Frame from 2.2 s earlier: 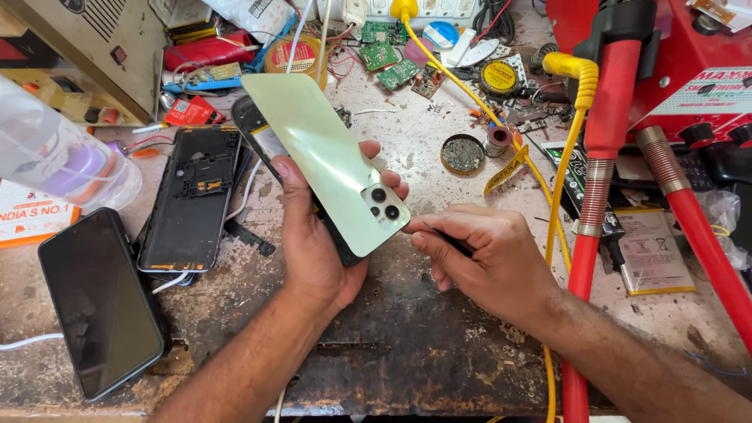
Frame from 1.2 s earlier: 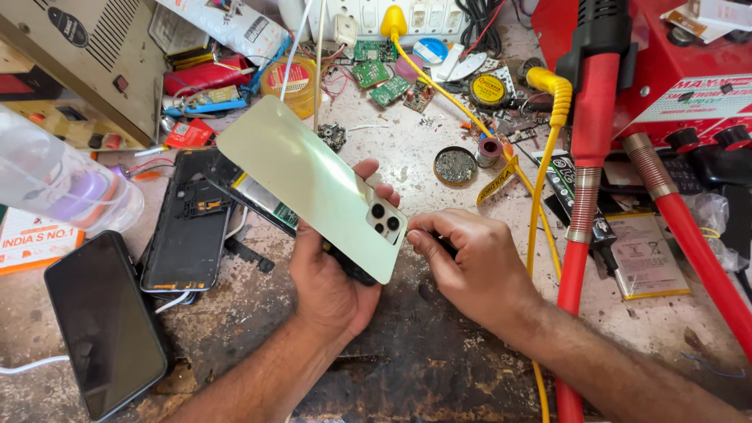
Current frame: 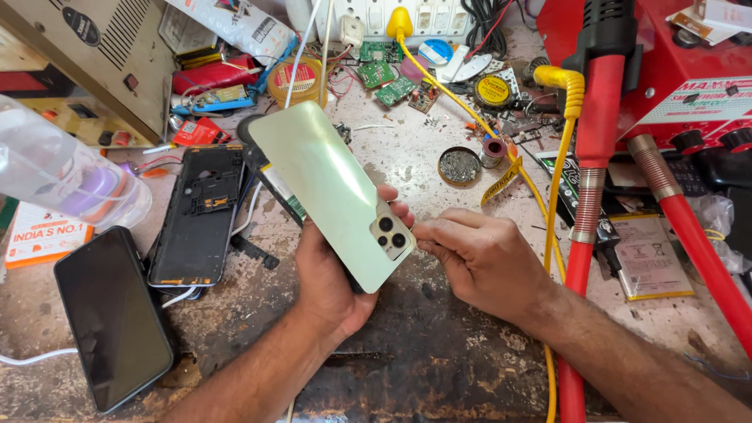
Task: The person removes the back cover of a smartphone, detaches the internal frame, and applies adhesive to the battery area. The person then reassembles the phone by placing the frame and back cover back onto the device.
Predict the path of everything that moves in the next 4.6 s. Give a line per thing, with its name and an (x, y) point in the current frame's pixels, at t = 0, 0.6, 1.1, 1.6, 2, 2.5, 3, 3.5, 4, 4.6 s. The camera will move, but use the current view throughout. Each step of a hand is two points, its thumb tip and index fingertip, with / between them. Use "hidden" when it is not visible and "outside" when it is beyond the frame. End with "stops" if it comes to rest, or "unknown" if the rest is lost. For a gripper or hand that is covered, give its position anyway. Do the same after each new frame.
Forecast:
smartphone body with battery: (294, 206) (342, 208) (334, 200) (335, 206) (352, 218) (370, 236) (383, 230) (386, 235) (398, 244) (379, 220)
pale green phone back cover with dark inner side: (331, 194) (353, 197) (337, 190) (365, 200) (383, 207) (385, 201) (388, 216) (390, 224) (405, 230) (382, 215)
black metal tweezers: hidden hidden (458, 245) (487, 224) (498, 249) hidden hidden hidden hidden (507, 224)
left hand: (325, 198)/(384, 191) (360, 203)/(402, 196) (341, 192)/(371, 163) (360, 209)/(396, 185) (364, 203)/(413, 194) (319, 183)/(406, 193) (376, 201)/(423, 210) (332, 184)/(417, 197) (352, 197)/(433, 223) (343, 190)/(417, 187)
right hand: (426, 244)/(417, 235) (437, 240)/(429, 234) (423, 263)/(421, 227) (443, 265)/(420, 245) (441, 279)/(434, 262) (437, 255)/(441, 241) (435, 269)/(438, 253) (448, 275)/(428, 259) (450, 259)/(444, 251) (442, 262)/(451, 247)

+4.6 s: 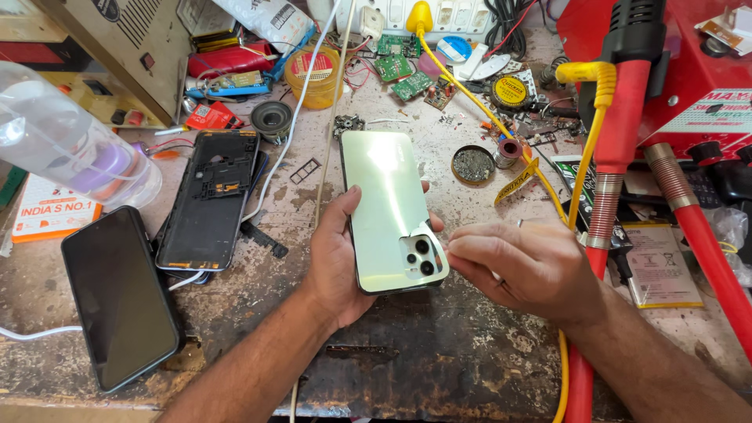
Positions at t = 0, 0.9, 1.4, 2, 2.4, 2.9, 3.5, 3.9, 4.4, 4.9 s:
smartphone body with battery: (388, 215) (370, 200) (363, 199) (364, 212) (341, 201) (381, 212) (375, 206) (374, 207) (375, 220) (394, 205)
pale green phone back cover with dark inner side: (391, 210) (377, 185) (366, 189) (378, 189) (363, 188) (436, 183) (449, 165) (456, 168) (492, 142) (466, 153)
black metal tweezers: (518, 226) (476, 269) (470, 276) hidden hidden hidden (525, 219) (533, 204) (542, 252) (531, 261)
left hand: (354, 183)/(427, 184) (365, 209)/(396, 169) (340, 193)/(391, 156) (329, 189)/(389, 157) (363, 197)/(378, 159) (401, 252)/(416, 236) (377, 242)/(402, 177) (366, 234)/(395, 192) (376, 221)/(389, 207) (388, 219)/(368, 157)
right hand: (450, 260)/(460, 246) (420, 282)/(432, 268) (425, 278)/(430, 259) (446, 264)/(455, 248) (457, 250)/(438, 227) (462, 224)/(473, 222) (475, 206)/(474, 180) (485, 196)/(474, 170) (518, 171)/(512, 155) (490, 191)/(488, 181)

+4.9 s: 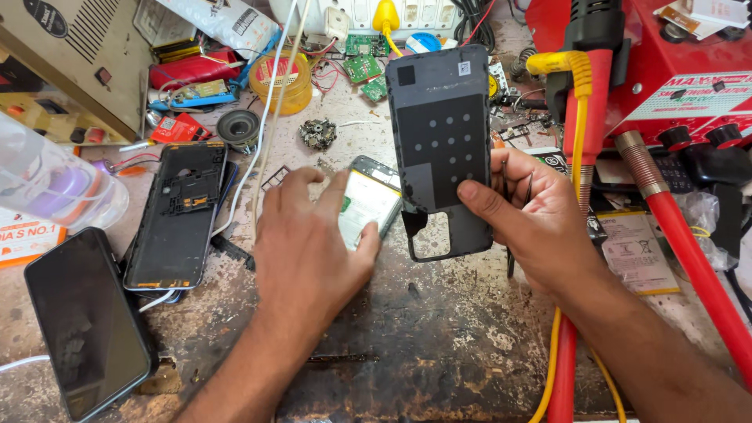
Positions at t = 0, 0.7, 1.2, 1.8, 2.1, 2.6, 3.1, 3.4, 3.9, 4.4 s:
smartphone body with battery: (362, 211) (337, 198) stops
pale green phone back cover with dark inner side: (441, 150) (450, 158) (435, 177) (405, 168) (396, 162) (433, 173) (432, 172) (429, 170) (455, 149) (461, 142)
black metal tweezers: (511, 256) (508, 263) (513, 239) hidden hidden hidden (499, 213) (496, 216) hidden hidden
left hand: (367, 222)/(341, 161) (411, 236)/(417, 221) (403, 224)/(416, 229) (376, 203)/(388, 214) (367, 206)/(380, 215) (380, 210)/(402, 224) (405, 237)/(405, 226) (394, 236)/(392, 234) (402, 244)/(404, 222) (411, 243)/(404, 260)
right hand: (466, 188)/(465, 177) (471, 197)/(475, 186) (457, 195)/(457, 157) (437, 256)/(428, 247) (485, 193)/(478, 142) (454, 212)/(443, 204) (452, 214)/(444, 208) (447, 221)/(443, 215) (472, 188)/(464, 194) (472, 187)/(464, 189)

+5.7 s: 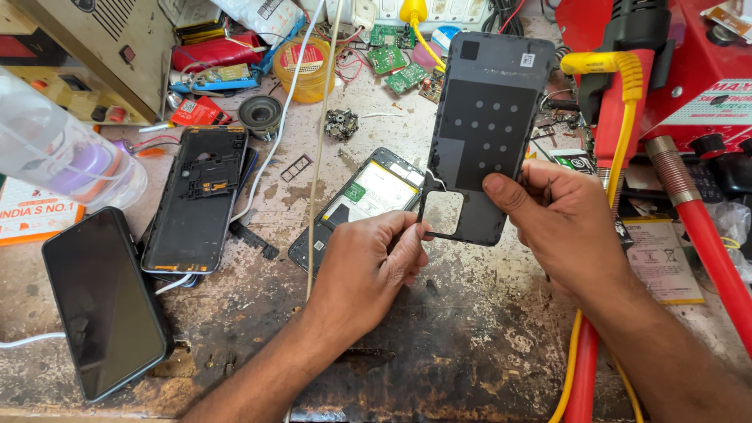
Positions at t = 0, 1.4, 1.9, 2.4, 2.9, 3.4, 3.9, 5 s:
smartphone body with battery: (358, 208) (358, 208) (358, 208) (358, 208) (368, 207) (372, 208) (403, 258) (401, 231)
pale green phone back cover with dark inner side: (484, 139) (464, 158) (452, 167) (446, 171) (517, 160) (505, 170) (525, 211) (525, 211)
black metal tweezers: hidden hidden hidden hidden hidden hidden (504, 227) (491, 218)
left hand: (422, 227)/(427, 240) (402, 205)/(424, 200) (412, 215)/(416, 213) (426, 226)/(428, 226) (396, 217)/(352, 162) (385, 249)/(331, 148) (386, 292)/(400, 163) (362, 241)/(314, 125)
right hand: (493, 182)/(487, 190) (476, 201)/(466, 195) (470, 213)/(461, 207) (469, 215)/(461, 200) (524, 178)/(576, 111) (463, 231)/(452, 188) (496, 224)/(481, 183) (460, 226)/(462, 201)

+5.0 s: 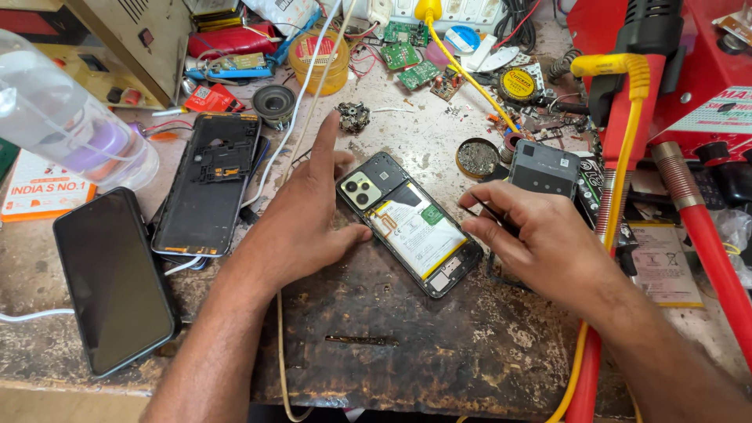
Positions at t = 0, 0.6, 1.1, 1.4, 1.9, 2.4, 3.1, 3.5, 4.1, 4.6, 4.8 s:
smartphone body with battery: (409, 224) (414, 230) (414, 230) (414, 230) (411, 222) (420, 226) (445, 282) (451, 291) (559, 176) (444, 232) (405, 246)
black metal tweezers: (496, 217) (480, 241) (490, 203) (534, 267) (536, 294) (503, 265) hidden hidden hidden hidden hidden
left hand: (366, 235)/(324, 117) (395, 177)/(395, 187) (417, 224)/(391, 159) (474, 289)/(435, 170) (462, 297)/(391, 150) (448, 302)/(406, 161) (396, 190)/(346, 104) (363, 182)/(367, 133) (520, 421)/(518, 279) (345, 148)/(342, 119) (367, 192)/(363, 135)
right hand: (465, 224)/(467, 200) (451, 251)/(450, 230) (492, 224)/(476, 184) (514, 272)/(490, 231) (517, 294)/(493, 250) (494, 267)/(466, 228) (461, 321)/(477, 246) (459, 333)/(473, 245) (629, 162)/(525, 150) (455, 277)/(482, 211) (407, 286)/(437, 215)

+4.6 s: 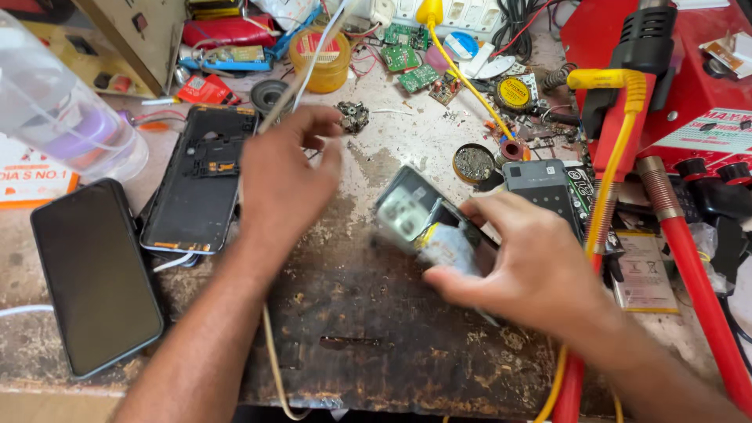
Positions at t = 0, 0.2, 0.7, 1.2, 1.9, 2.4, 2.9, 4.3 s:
smartphone body with battery: (444, 235) (404, 248) (411, 255) (405, 249) (401, 241) stops
black metal tweezers: hidden hidden (493, 228) (490, 250) (497, 285) hidden hidden hidden
left hand: (341, 147)/(339, 117) (362, 192)/(359, 135) (356, 272)/(393, 156) (354, 270)/(389, 144) (360, 270)/(407, 157) (365, 270)/(412, 155) (362, 272)/(369, 121) (369, 275)/(376, 133)
right hand: (446, 279)/(473, 215) (398, 287)/(430, 217) (488, 218)/(459, 205) (494, 261)/(475, 235) (510, 294)/(475, 239) (476, 256)/(434, 212) (446, 229)/(411, 198) (455, 194)/(432, 165)

